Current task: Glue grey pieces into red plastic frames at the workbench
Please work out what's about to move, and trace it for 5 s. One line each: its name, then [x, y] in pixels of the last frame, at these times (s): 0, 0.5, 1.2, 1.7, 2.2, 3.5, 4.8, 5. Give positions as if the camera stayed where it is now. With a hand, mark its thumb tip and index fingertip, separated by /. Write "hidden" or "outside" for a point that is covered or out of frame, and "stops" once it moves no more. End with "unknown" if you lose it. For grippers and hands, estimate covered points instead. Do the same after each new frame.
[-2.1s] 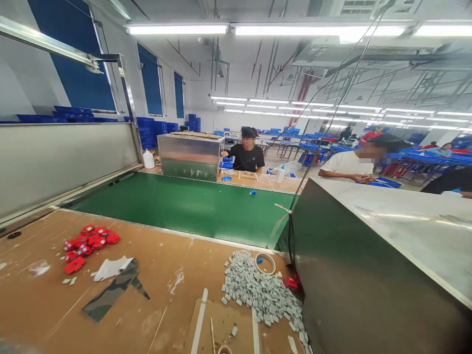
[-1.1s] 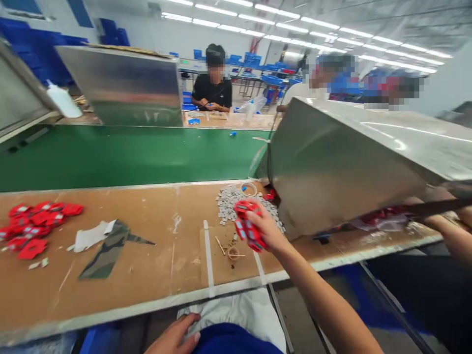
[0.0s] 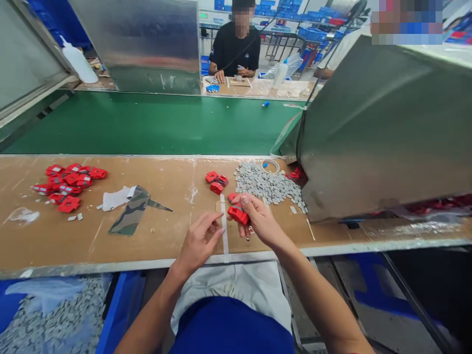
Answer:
red plastic frame: [238, 214] [247, 252] [235, 243] [236, 243] [237, 244] [232, 242] [246, 250] [245, 254]
small grey plastic piece: hidden hidden hidden hidden hidden [266, 199] [266, 251] [256, 248]
left hand: [221, 227]/[227, 214] [254, 260]/[248, 246] [237, 246]/[234, 239] [239, 246]/[239, 238] [240, 245]/[240, 238] [237, 245]/[236, 235] [251, 255]/[249, 240] [249, 258]/[247, 241]
right hand: [242, 194]/[233, 205] [287, 240]/[275, 235] [264, 224]/[260, 224] [268, 221]/[268, 227] [254, 236]/[254, 241] [270, 202]/[264, 203] [266, 250]/[261, 252] [256, 246]/[254, 248]

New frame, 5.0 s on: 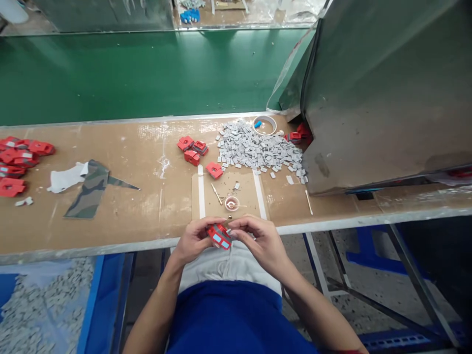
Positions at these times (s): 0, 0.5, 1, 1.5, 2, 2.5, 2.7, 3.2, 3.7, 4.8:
red plastic frame: [220, 237] [221, 238] [221, 239] [224, 238] [225, 243] [228, 247] [233, 256] [237, 280] [236, 282] [246, 238]
left hand: [222, 242]/[224, 221] [224, 242]/[226, 225] [224, 238]/[228, 232] [226, 241]/[231, 230] [227, 244]/[235, 236] [224, 246]/[235, 240] [228, 263]/[234, 252] [229, 286]/[236, 291] [222, 284]/[229, 288] [234, 243]/[241, 242]
right hand: [229, 230]/[227, 232] [228, 228]/[226, 235] [232, 236]/[228, 249] [236, 236]/[229, 239] [231, 239]/[231, 246] [232, 245]/[232, 240] [234, 265]/[227, 246] [235, 290]/[231, 268] [233, 296]/[223, 275] [242, 245]/[239, 227]

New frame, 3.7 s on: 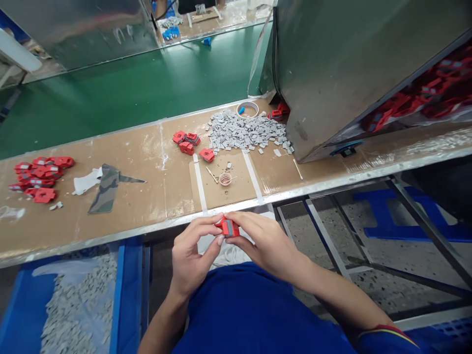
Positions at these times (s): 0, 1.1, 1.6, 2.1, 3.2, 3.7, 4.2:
red plastic frame: [228, 228] [236, 196] [232, 196] [229, 197] [227, 200] [232, 196] [231, 198]
left hand: [219, 236]/[223, 233] [228, 206]/[231, 202] [223, 206]/[227, 203] [228, 212]/[230, 191] [230, 215]/[232, 192] [230, 211]/[227, 196] [226, 211]/[230, 205]
right hand: [225, 236]/[215, 221] [233, 204]/[228, 190] [227, 206]/[223, 192] [236, 206]/[235, 198] [238, 209]/[235, 206] [238, 207]/[234, 190] [235, 207]/[231, 198]

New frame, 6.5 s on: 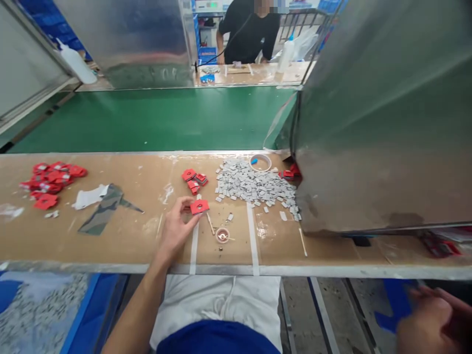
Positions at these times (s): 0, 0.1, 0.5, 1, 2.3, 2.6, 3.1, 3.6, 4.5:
red plastic frame: [199, 206] [192, 216] [182, 241] [193, 248] [203, 250] [203, 249] [202, 248] [199, 250] [201, 254]
cotton swab for glue: [227, 238] [227, 238] [227, 238] [227, 231] [213, 247] [213, 248] [226, 236] stops
small grey plastic piece: hidden hidden hidden hidden hidden hidden hidden [251, 197] [248, 239]
left hand: [203, 212]/[195, 201] [193, 217]/[192, 208] [186, 246]/[194, 226] [203, 267]/[203, 244] [212, 258]/[211, 247] [211, 257]/[211, 248] [209, 257]/[210, 246] [208, 257]/[209, 248] [209, 261]/[212, 253]

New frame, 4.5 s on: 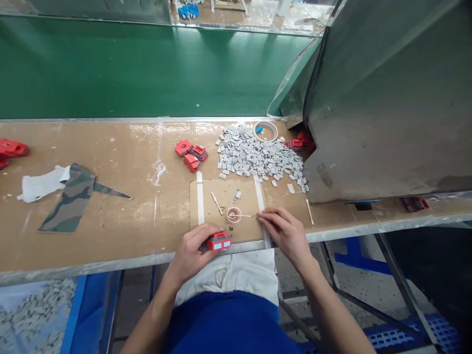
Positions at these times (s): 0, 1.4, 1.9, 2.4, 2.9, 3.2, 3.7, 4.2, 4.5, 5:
red plastic frame: [218, 242] [219, 249] [221, 253] [222, 260] [232, 245] [234, 244] [237, 239] [237, 248] [252, 252] [408, 218]
small grey plastic piece: [259, 216] [226, 240] hidden hidden hidden hidden hidden hidden hidden hidden
left hand: [223, 245]/[224, 236] [225, 254]/[225, 240] [224, 255]/[229, 245] [216, 256]/[229, 252] [222, 257]/[226, 248] [226, 252]/[227, 251] [228, 255]/[228, 233] [234, 259]/[242, 237] [251, 267]/[260, 238] [193, 160]/[189, 160]
right hand: [262, 218]/[257, 217] [230, 246]/[226, 254] [228, 249]/[225, 254] [224, 256]/[225, 257] [230, 257]/[228, 236] [231, 257]/[229, 238] [236, 249]/[232, 231] [244, 250]/[239, 251] [258, 253]/[256, 261] [406, 217]/[398, 221]

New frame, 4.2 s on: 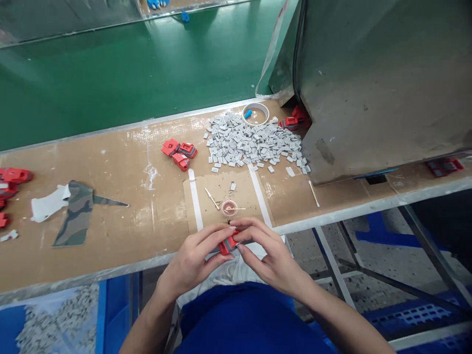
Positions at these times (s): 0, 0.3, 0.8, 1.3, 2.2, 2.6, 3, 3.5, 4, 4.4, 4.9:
red plastic frame: [228, 244] [244, 247] [434, 186] [442, 167] stops
red plastic frame: [181, 161] [181, 161] [177, 161] [190, 216] [210, 240] stops
cotton swab for glue: [235, 209] [235, 209] [235, 209] [235, 209] [234, 205] [239, 210] [222, 230] [231, 222] [234, 211] stops
small grey plastic piece: hidden hidden hidden hidden hidden hidden hidden hidden hidden [242, 159] [263, 194]
left hand: [230, 253]/[237, 231] [246, 261]/[255, 230] [179, 159]/[178, 159] [182, 207]/[190, 198] [216, 248]/[215, 230] [217, 239]/[218, 229] [219, 238]/[219, 229] [217, 239]/[217, 229] stops
right hand: [239, 244]/[233, 246] [255, 245]/[254, 254] [431, 184]/[421, 190] [361, 213]/[360, 211] [241, 204]/[242, 209] [250, 207]/[250, 215] [230, 229]/[230, 235] [244, 222]/[242, 226] [251, 191]/[246, 183] [246, 162]/[241, 163] [261, 197]/[270, 203]

